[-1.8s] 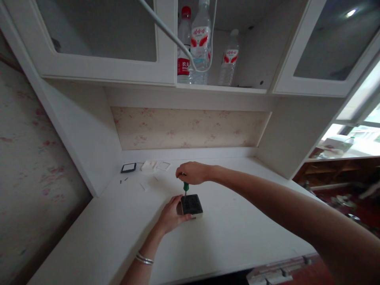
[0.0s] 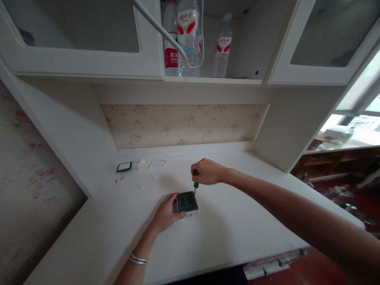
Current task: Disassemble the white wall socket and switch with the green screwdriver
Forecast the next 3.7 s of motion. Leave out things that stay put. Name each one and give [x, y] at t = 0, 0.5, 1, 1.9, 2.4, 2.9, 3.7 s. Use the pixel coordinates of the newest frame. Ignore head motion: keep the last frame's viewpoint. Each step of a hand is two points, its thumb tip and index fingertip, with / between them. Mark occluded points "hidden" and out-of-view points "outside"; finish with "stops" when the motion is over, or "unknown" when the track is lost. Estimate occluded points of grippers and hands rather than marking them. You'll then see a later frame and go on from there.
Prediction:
right hand: [195, 177]/[194, 177] [196, 186]/[190, 188] [193, 180]/[190, 177] [199, 184]/[191, 185] [195, 183]/[189, 180] [193, 185]/[185, 182] [193, 184]/[185, 178]

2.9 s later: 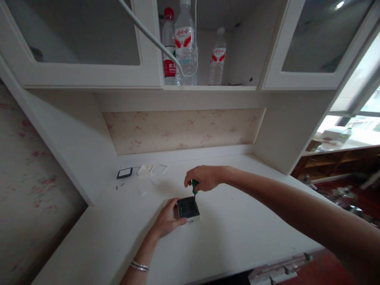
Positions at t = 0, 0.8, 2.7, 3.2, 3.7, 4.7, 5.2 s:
right hand: [194, 190]/[185, 187] [193, 189]/[186, 183] [193, 190]/[184, 186] [191, 190]/[185, 182] [188, 181]/[190, 181] [193, 186]/[185, 182] [193, 186]/[188, 180]

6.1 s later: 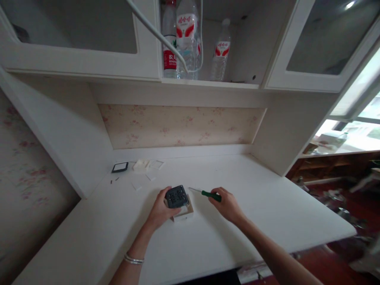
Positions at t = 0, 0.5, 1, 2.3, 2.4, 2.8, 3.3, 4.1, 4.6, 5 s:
green screwdriver: [207, 194] [203, 206] hidden [204, 204] stops
dark gray switch module: [176, 197] [183, 198] [185, 199] [184, 200] [183, 199] [185, 200] [188, 199] [198, 204] [203, 205] [199, 204]
left hand: [179, 208]/[171, 187] [187, 211]/[176, 188] [188, 212]/[175, 188] [179, 201]/[177, 199] [179, 202]/[178, 200] [182, 202]/[180, 201] [184, 200]/[183, 200] [155, 183]/[157, 183] [154, 172]/[154, 172] [152, 174]/[152, 174]
right hand: [211, 197]/[210, 195] [205, 202]/[203, 200] [195, 196]/[189, 192] [194, 197]/[189, 193] [194, 197]/[189, 195] [193, 198]/[190, 196] [196, 197]/[193, 195] [207, 200]/[203, 200] [212, 201]/[208, 201] [209, 200]/[202, 197]

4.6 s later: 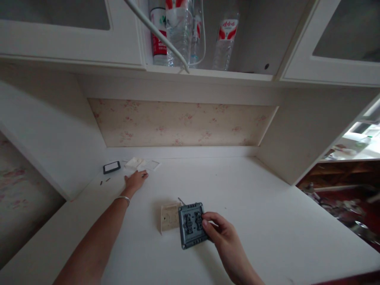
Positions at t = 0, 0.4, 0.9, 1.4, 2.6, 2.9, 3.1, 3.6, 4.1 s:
dark gray switch module: [193, 225] [189, 223] [178, 221] [150, 230] [139, 224] [141, 216] [139, 208] [133, 203] [133, 201]
small metal screw: hidden hidden hidden hidden hidden hidden [163, 198] [154, 184] [139, 179]
left hand: [147, 175]/[148, 174] [144, 177]/[145, 176] [147, 197]/[152, 192] [147, 223]/[157, 216] [141, 213]/[149, 209] [142, 207]/[149, 203] [137, 199]/[144, 198] [128, 199]/[134, 196] [128, 198]/[134, 196]
right hand: [204, 222]/[200, 219] [200, 220]/[194, 212] [189, 220]/[184, 215] [165, 224]/[160, 217] [156, 221]/[153, 218] [157, 218]/[154, 217] [165, 203]/[162, 201] [154, 186]/[153, 186] [141, 181]/[140, 180]

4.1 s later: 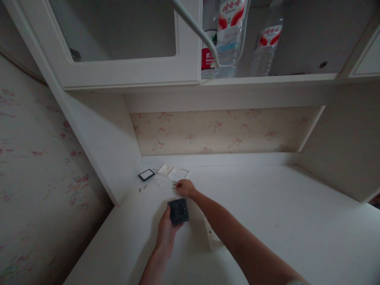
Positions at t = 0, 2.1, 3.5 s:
dark gray switch module: [179, 211] [192, 171] [192, 171]
white mounting box: [213, 234] [212, 223] [185, 180]
left hand: [171, 207]/[176, 205] [189, 171]/[187, 173] [168, 186]/[169, 184]
right hand: [177, 189]/[176, 188] [226, 248]/[223, 248] [191, 190]/[187, 185]

